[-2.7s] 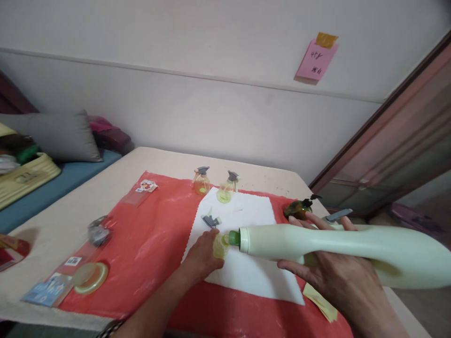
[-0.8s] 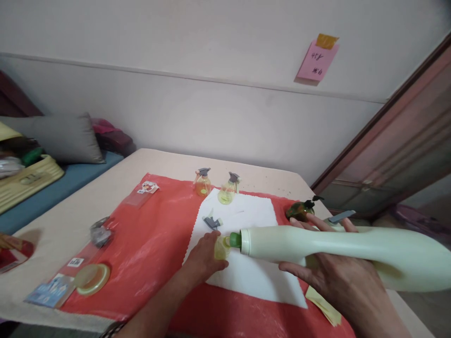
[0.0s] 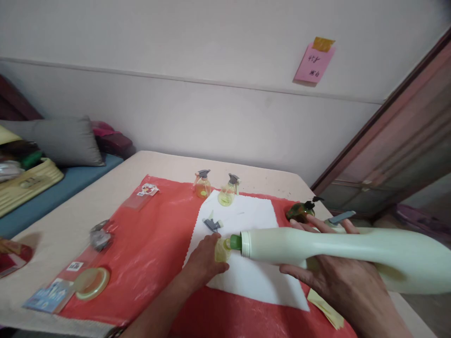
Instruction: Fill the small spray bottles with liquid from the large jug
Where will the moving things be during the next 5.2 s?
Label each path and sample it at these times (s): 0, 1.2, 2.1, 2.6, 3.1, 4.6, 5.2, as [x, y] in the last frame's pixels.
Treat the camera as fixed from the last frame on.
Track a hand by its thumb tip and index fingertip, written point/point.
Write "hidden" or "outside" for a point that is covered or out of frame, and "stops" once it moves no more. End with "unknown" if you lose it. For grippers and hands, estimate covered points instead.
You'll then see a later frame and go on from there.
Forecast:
small clear yellow spray bottle: [223, 250] [222, 250] [222, 249] [222, 250] [222, 250] [222, 247] [214, 236]
left hand: [225, 266]/[219, 235] [225, 267]/[220, 237] [225, 266]/[220, 238] [225, 266]/[220, 237] [225, 266]/[220, 237] [229, 256]/[226, 236] [221, 234]/[213, 220]
right hand: [283, 259]/[292, 228] [283, 259]/[291, 227] [284, 258]/[293, 228] [283, 259]/[292, 226] [284, 256]/[292, 227] [283, 251]/[296, 215] unknown

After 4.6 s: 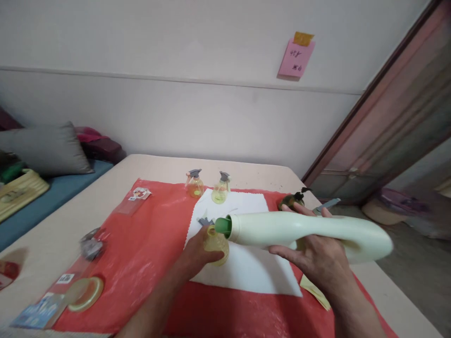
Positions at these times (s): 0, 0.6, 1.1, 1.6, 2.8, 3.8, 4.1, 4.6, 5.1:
small clear yellow spray bottle: [216, 245] [206, 234] [186, 223] [173, 219] [204, 234] [224, 246] [225, 248] [227, 250] [223, 246]
grey trigger spray head: [205, 221] [205, 221] [205, 221] [205, 221] [375, 207] [240, 224] [238, 225] [238, 227] [234, 223]
left hand: [222, 253]/[220, 233] [213, 232]/[205, 219] [191, 217]/[182, 211] [178, 212]/[169, 208] [211, 234]/[205, 223] [229, 258]/[224, 235] [229, 260]/[226, 240] [230, 264]/[228, 235] [226, 260]/[222, 237]

